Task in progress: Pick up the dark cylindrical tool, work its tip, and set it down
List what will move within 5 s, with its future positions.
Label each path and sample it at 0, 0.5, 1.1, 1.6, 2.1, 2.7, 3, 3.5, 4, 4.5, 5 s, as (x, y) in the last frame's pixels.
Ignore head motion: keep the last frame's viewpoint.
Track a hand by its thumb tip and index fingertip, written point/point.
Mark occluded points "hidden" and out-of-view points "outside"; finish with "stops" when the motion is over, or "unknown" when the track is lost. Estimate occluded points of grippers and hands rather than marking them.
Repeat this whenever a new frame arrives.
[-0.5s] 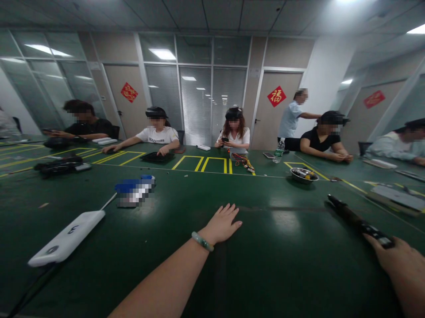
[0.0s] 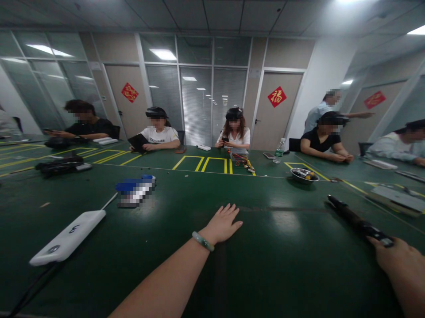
dark cylindrical electric screwdriver: (357, 222) (357, 222) (240, 206) (212, 212) stops
left hand: (242, 223)/(241, 209) (243, 223)/(241, 209) (244, 223)/(245, 197) (236, 220)/(243, 204) (243, 224)/(243, 216) (242, 220)/(243, 217) (242, 220)/(243, 215) (244, 220)/(245, 216) stops
right hand: (371, 235)/(393, 243) (370, 236)/(380, 243) (257, 215)/(256, 207) (253, 231)/(259, 215) (272, 213)/(272, 218) (260, 215)/(256, 212) (258, 220)/(257, 220) (253, 220)/(253, 221) stops

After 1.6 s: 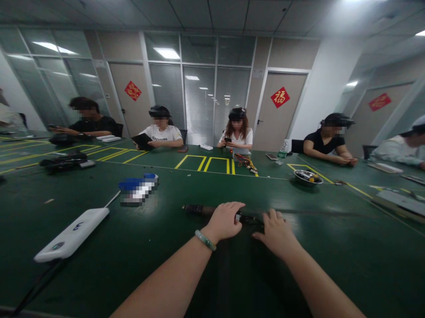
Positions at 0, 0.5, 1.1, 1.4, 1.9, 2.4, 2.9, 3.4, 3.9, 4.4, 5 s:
left hand: (240, 221)/(247, 206) (247, 225)/(246, 217) (246, 221)/(247, 218) (246, 222)/(247, 217) (247, 222)/(249, 218) stops
right hand: (257, 232)/(262, 216) (276, 215)/(276, 220) (264, 217)/(259, 213) (262, 222)/(261, 222) (256, 222)/(256, 223) stops

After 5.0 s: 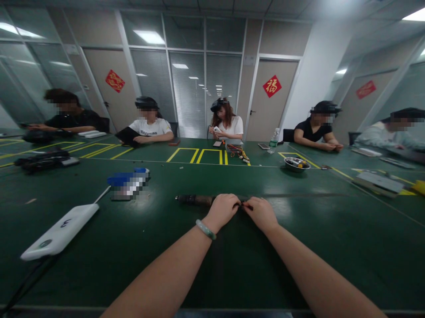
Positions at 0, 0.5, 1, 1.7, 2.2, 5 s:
dark cylindrical electric screwdriver: (210, 201) (209, 202) (210, 201) (314, 204) (327, 208) (241, 198)
left hand: (238, 206)/(241, 205) (238, 206)/(242, 201) (238, 207)/(242, 190) (232, 206)/(233, 191) (237, 210)/(234, 197) (235, 207)/(235, 186)
right hand: (245, 206)/(245, 208) (245, 205)/(245, 206) (245, 204)/(243, 203) (354, 221)/(353, 226) (364, 228)/(363, 219) (251, 203)/(253, 194)

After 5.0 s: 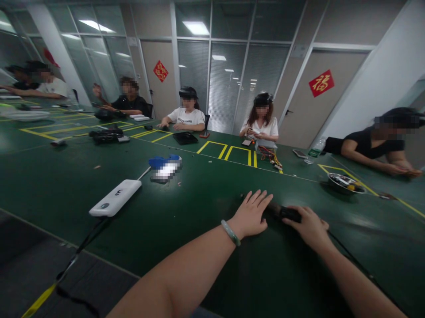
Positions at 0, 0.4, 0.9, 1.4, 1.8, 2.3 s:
dark cylindrical electric screwdriver: (272, 209) (251, 207) (252, 204) (253, 204) (254, 204) (241, 209)
left hand: (269, 220)/(273, 196) (266, 214)/(271, 198) (271, 214)/(271, 200) (271, 214)/(272, 201) (268, 213)/(272, 202) (254, 219)/(260, 209)
right hand: (286, 218)/(288, 208) (271, 219)/(271, 202) (294, 241)/(300, 244) unknown

